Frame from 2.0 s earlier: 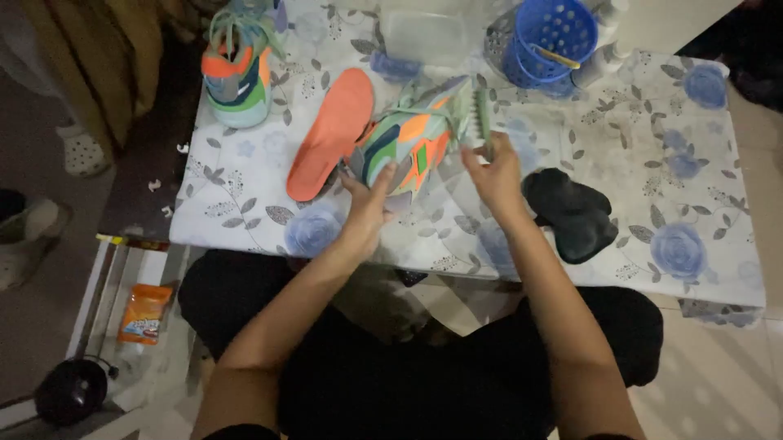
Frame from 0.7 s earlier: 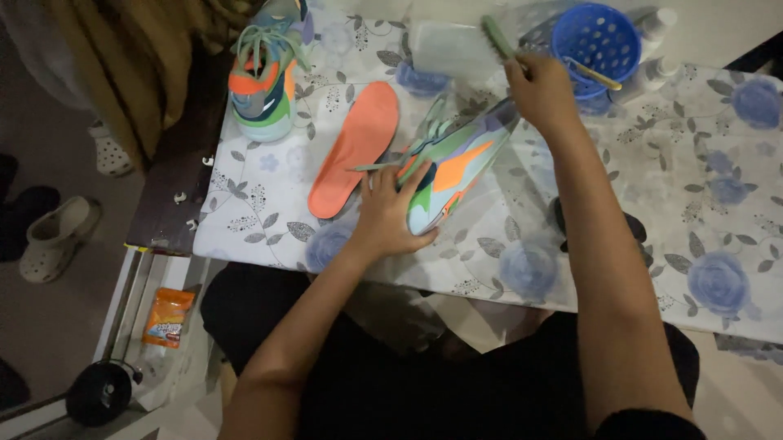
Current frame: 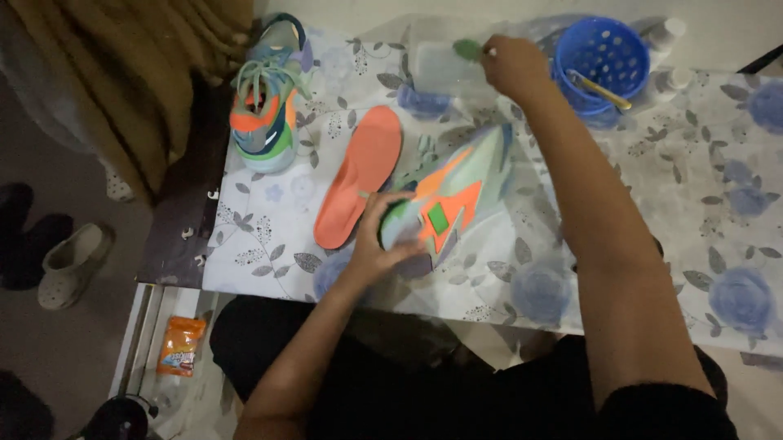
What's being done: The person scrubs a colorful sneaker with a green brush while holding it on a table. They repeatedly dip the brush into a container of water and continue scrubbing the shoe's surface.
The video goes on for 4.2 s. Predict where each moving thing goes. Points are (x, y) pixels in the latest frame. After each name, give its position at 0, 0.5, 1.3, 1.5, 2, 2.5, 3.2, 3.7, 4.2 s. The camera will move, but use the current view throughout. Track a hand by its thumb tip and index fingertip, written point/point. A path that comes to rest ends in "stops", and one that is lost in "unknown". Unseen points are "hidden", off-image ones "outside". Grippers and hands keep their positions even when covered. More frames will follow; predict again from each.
green scrub brush: (472, 50) (503, 82) (473, 235) (471, 239) (486, 223) (443, 269) (459, 253) (485, 228) (465, 260)
left hand: (427, 245)/(413, 198) (405, 206)/(389, 172) (438, 285)/(426, 204) (446, 270)/(416, 211) (449, 271)/(405, 198) (447, 267)/(411, 198) (448, 270)/(407, 201) (452, 268)/(411, 207) (452, 268)/(413, 209)
right hand: (483, 55)/(487, 51) (521, 105)/(512, 88) (478, 258)/(486, 236) (484, 269)/(487, 247) (496, 251)/(493, 246) (455, 296)/(448, 272) (470, 276)/(469, 279) (497, 256)/(493, 241) (473, 298)/(470, 275)

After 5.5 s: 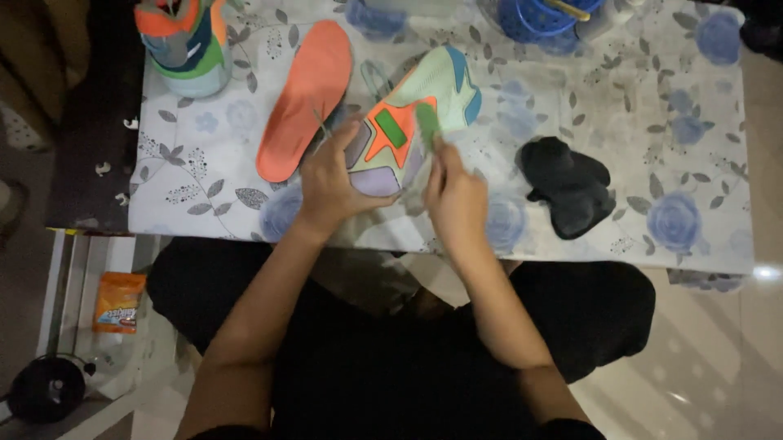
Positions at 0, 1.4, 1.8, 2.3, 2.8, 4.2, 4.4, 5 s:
green scrub brush: (431, 131) (427, 162) (417, 185) (435, 170) (433, 170) (442, 160) (428, 176) (406, 192)
right hand: (436, 165)/(436, 145) (441, 188)/(440, 191) (431, 211)/(436, 220) (451, 197)/(454, 209) (449, 199)/(452, 205) (449, 185)/(449, 189) (443, 201)/(445, 215) (423, 217)/(426, 228)

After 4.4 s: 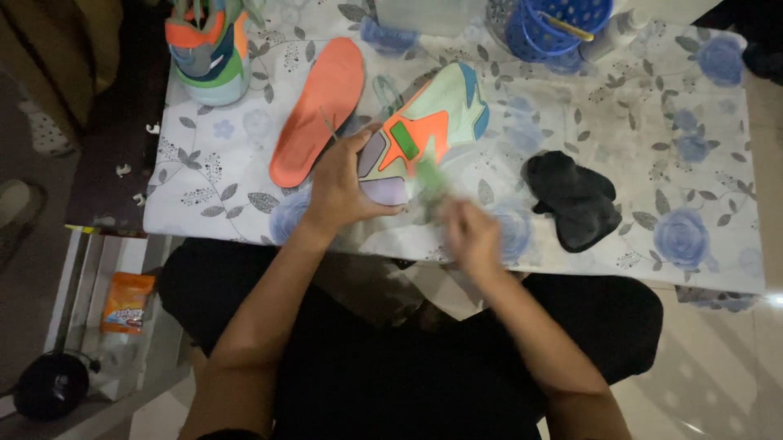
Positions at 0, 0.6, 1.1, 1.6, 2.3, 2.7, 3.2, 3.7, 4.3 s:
green scrub brush: (434, 183) (412, 199) (440, 166) (433, 164) (431, 166) (423, 177) (442, 166) (445, 164) (457, 155)
left hand: (407, 204)/(374, 135) (409, 201)/(372, 134) (410, 203)/(373, 135) (404, 203)/(364, 118) (407, 205)/(368, 120) (406, 200)/(370, 121) (406, 201)/(372, 123) stops
right hand: (448, 209)/(450, 222) (429, 223)/(432, 234) (453, 192)/(455, 193) (444, 195)/(449, 195) (442, 190)/(448, 194) (438, 204)/(440, 213) (451, 194)/(452, 194) (451, 191)/(449, 195) (460, 181)/(462, 185)

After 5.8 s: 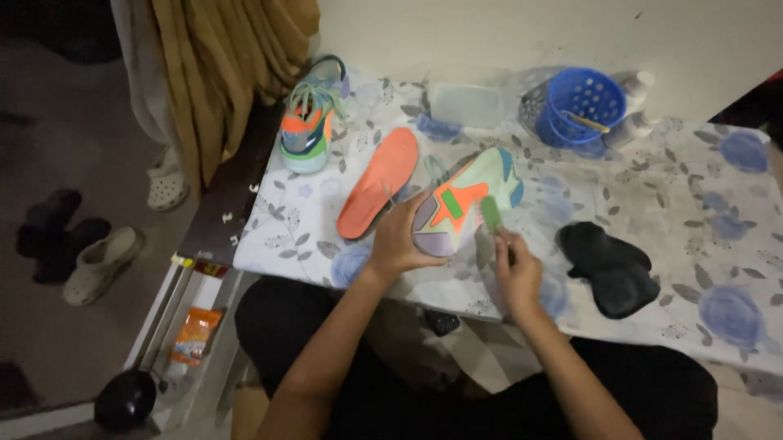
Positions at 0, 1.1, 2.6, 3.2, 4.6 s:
green scrub brush: (494, 219) (494, 226) (487, 232) (455, 256) (496, 228)
right hand: (498, 239)/(498, 240) (500, 246)/(498, 241) (485, 253)/(483, 252) (462, 279)/(466, 280) (499, 249)/(500, 258)

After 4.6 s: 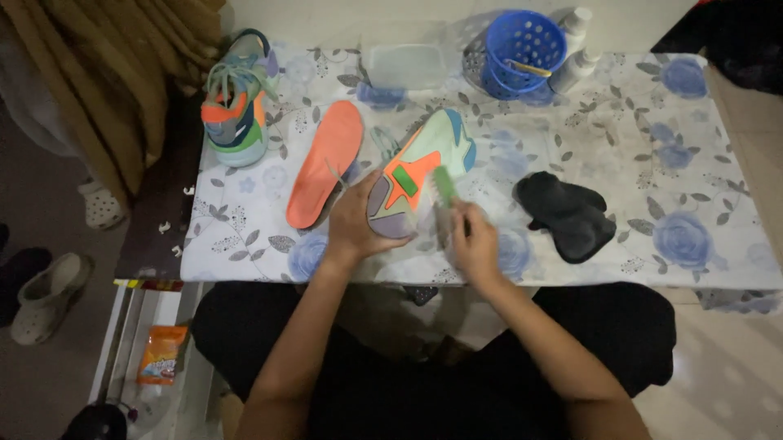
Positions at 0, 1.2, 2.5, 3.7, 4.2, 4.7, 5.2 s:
colorful sneaker: (421, 172) (424, 169) (419, 172) (415, 159) (414, 158) (416, 160) (418, 169)
green scrub brush: (448, 191) (435, 193) (442, 185) (424, 35) (445, 56) (447, 179) (423, 211)
left hand: (410, 243)/(378, 169) (410, 244)/(380, 172) (412, 235)/(377, 175) (415, 225)/(370, 164) (411, 217)/(371, 157) (410, 227)/(372, 162) (398, 237)/(380, 188)
right hand: (454, 212)/(457, 221) (449, 218)/(449, 214) (454, 216)/(458, 217) (448, 42)/(438, 41) (456, 73)/(457, 58) (457, 198)/(456, 194) (438, 237)/(441, 242)

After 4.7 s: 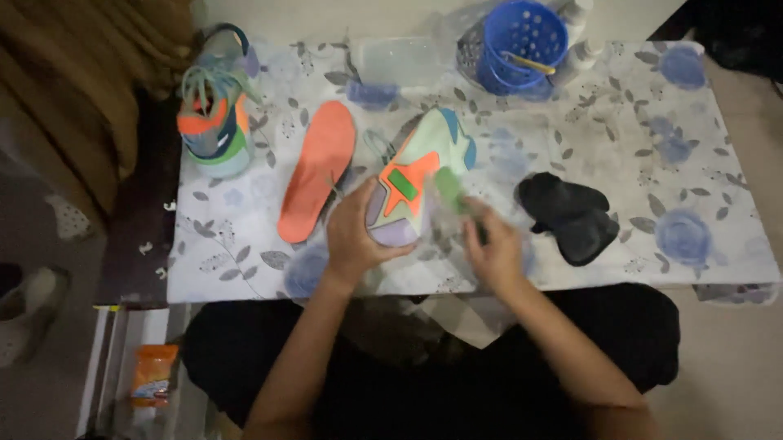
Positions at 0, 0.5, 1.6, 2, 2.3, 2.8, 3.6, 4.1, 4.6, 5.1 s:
colorful sneaker: (420, 175) (423, 187) (420, 182) (421, 184) (422, 185) (429, 190) (433, 190) stops
green scrub brush: (454, 194) (426, 226) (414, 241) (412, 244) (434, 205) (452, 199) (463, 176) (424, 215) (463, 184) (423, 213)
left hand: (414, 246)/(372, 180) (404, 261)/(383, 209) (408, 257)/(373, 181) (409, 258)/(376, 181) (411, 260)/(379, 183) (417, 265)/(389, 187) (421, 267)/(397, 190) (427, 264)/(399, 198) stops
right hand: (465, 216)/(464, 211) (444, 254)/(446, 258) (438, 258)/(439, 264) (431, 269)/(427, 263) (450, 234)/(451, 233) (458, 226)/(458, 219) (468, 205)/(465, 190) (434, 246)/(431, 250) (464, 213)/(459, 197) (435, 245)/(431, 245)

